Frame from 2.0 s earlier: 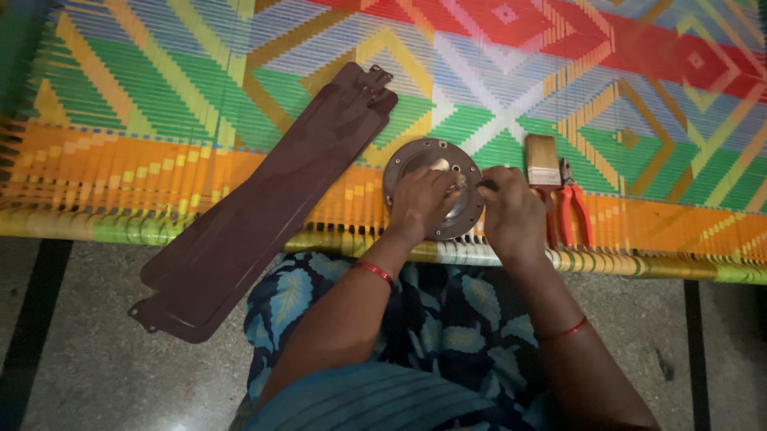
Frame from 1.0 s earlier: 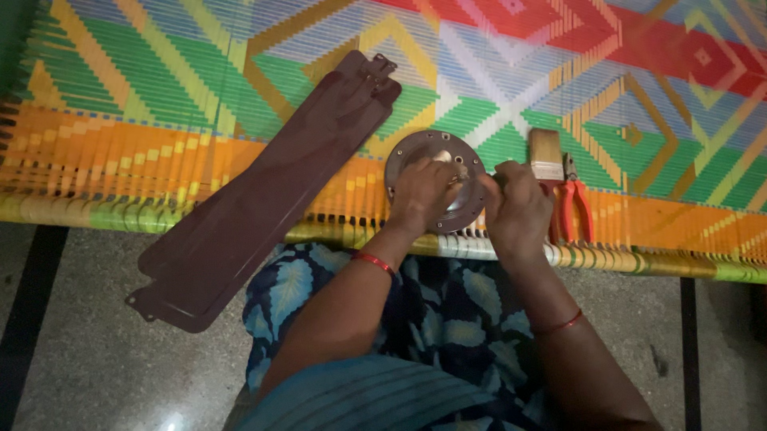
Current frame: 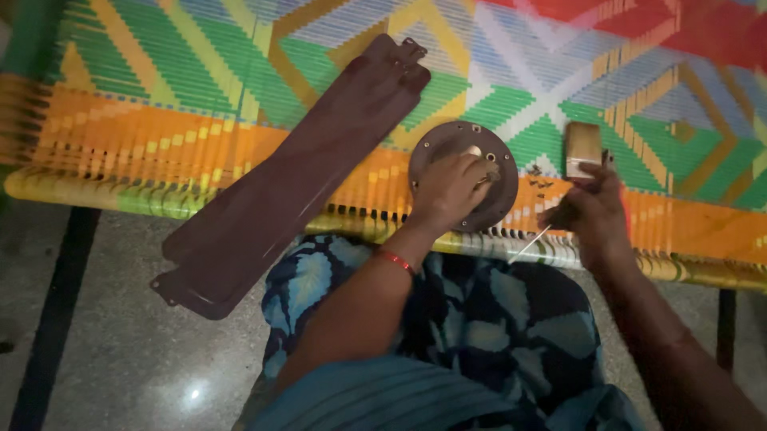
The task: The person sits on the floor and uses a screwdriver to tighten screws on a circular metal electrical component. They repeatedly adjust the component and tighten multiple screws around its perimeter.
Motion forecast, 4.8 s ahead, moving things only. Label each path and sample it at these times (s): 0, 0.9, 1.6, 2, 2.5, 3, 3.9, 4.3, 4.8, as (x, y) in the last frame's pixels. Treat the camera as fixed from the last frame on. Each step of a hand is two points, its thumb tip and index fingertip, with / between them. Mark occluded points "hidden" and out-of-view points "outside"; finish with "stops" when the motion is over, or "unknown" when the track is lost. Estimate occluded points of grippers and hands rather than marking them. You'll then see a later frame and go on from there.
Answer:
black-handled screwdriver: (549, 226) (553, 239) (603, 239) (544, 210) (548, 171) (535, 167) (521, 170) stops
round brown fan motor housing: (463, 176) (473, 182) (476, 173) (476, 173) (476, 173) (478, 167) (473, 170) (473, 170) (480, 168)
left hand: (487, 186)/(491, 171) (451, 198)/(442, 178) (401, 200)/(400, 192) (400, 186)/(405, 202) (467, 182)/(470, 180) (476, 177)/(479, 177) (479, 178)/(476, 184) (481, 179)/(482, 185) (487, 172)/(486, 163)
right hand: (571, 190)/(583, 163) (559, 220)/(555, 204) (636, 246)/(665, 231) (575, 224)/(566, 225) (546, 187)/(540, 178) (524, 172)/(518, 160) (503, 174)/(497, 165) (506, 173)/(500, 164) (508, 169)/(500, 160)

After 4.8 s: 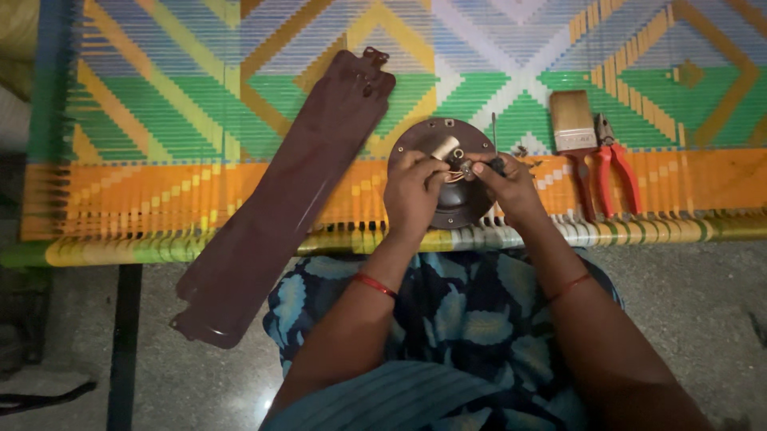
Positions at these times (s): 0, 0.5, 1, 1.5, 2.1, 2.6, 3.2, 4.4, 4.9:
black-handled screwdriver: (496, 160) (497, 159) (497, 161) (495, 162) (528, 174) (509, 192) (499, 184) (492, 177) (490, 178)
left hand: (449, 176)/(445, 167) (450, 173)/(446, 167) (453, 175)/(448, 170) (457, 173)/(453, 172) (458, 172)/(452, 171) (456, 171)/(454, 171) (458, 170)/(456, 172) stops
right hand: (476, 166)/(469, 158) (475, 164)/(469, 155) (474, 168)/(468, 158) (475, 168)/(472, 153) (530, 190)/(533, 177) (509, 199)/(513, 190) (499, 189)/(504, 185) (496, 182)/(504, 184) (494, 183)/(504, 188)

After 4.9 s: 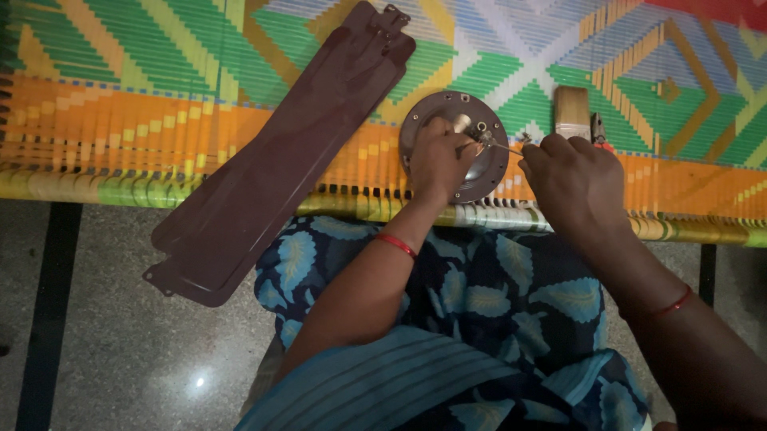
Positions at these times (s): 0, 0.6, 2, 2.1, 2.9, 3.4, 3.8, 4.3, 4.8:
black-handled screwdriver: (525, 156) (524, 155) (524, 150) (527, 151) (519, 144) (521, 149) (521, 150) (521, 142) (519, 138)
right hand: (529, 161)/(537, 167) (527, 165)/(536, 167) (535, 157)/(536, 152) (528, 160)/(538, 154) (527, 146)/(530, 148) (527, 153)/(533, 154) (525, 163)/(531, 161) (512, 145)/(538, 147) (535, 137)/(528, 135)

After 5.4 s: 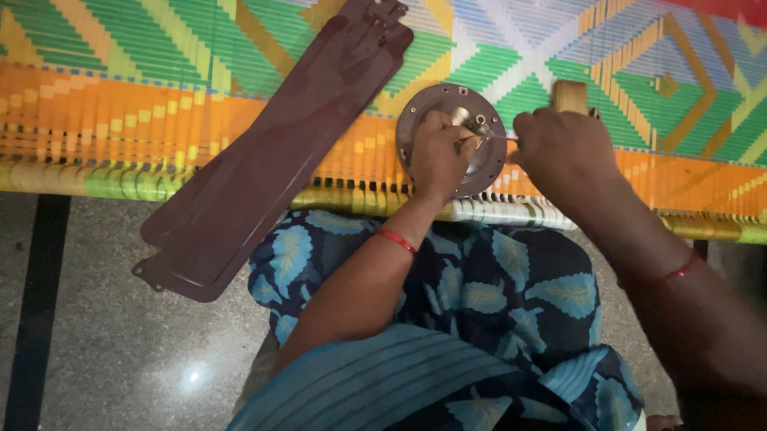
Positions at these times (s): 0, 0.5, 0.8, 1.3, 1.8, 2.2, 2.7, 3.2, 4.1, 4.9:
black-handled screwdriver: (519, 140) (523, 144) (524, 142) (516, 139) (516, 139) (516, 138) (523, 141) (523, 142) (515, 140) (570, 121)
right hand: (506, 151)/(532, 140) (523, 149)/(535, 151) (523, 147)/(537, 149) (531, 150)/(517, 142) (519, 144)/(521, 141) (519, 138)/(526, 142) (527, 147)/(535, 147) (529, 148)/(537, 151) (527, 149)/(521, 147) (555, 128)/(553, 119)

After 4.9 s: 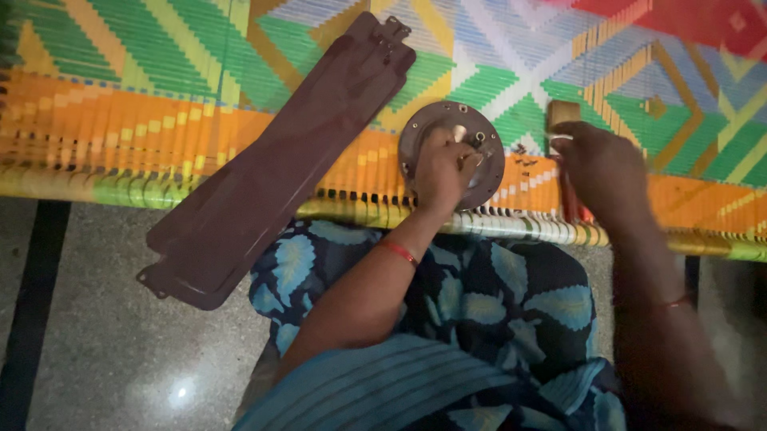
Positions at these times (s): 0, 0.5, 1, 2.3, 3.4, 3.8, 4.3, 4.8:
black-handled screwdriver: (568, 139) (501, 155) (497, 149) (497, 157) (499, 163) (526, 184) (514, 184) (511, 182)
left hand: (478, 158)/(470, 155) (472, 162)/(468, 156) (471, 163)/(468, 156) (475, 163)/(494, 140) (477, 161)/(497, 134) (474, 159)/(497, 134) (470, 161)/(488, 148) (470, 160)/(488, 148)
right hand: (553, 145)/(552, 136) (494, 161)/(494, 155) (490, 154)/(496, 157) (494, 161)/(491, 156) (496, 176)/(496, 155) (525, 197)/(531, 180) (515, 195)/(515, 182) (512, 193)/(512, 183)

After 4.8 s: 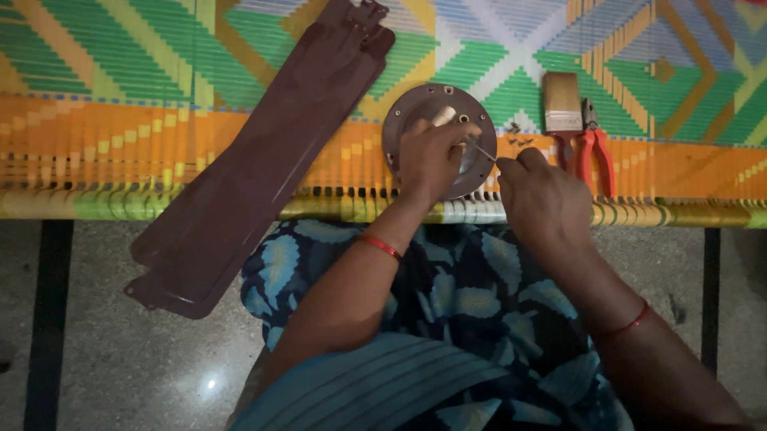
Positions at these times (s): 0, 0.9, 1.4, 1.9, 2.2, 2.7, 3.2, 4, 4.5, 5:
black-handled screwdriver: (501, 164) (494, 154) (496, 148) (517, 160) (501, 169) stops
right hand: (503, 176)/(502, 165) (506, 172)/(506, 171) (505, 149)/(500, 151) (515, 176)/(519, 155) (505, 182)/(504, 170) (503, 175)/(505, 172) (499, 178)/(508, 181) (507, 178)/(508, 180) (505, 180)/(502, 161) (503, 183)/(502, 164)

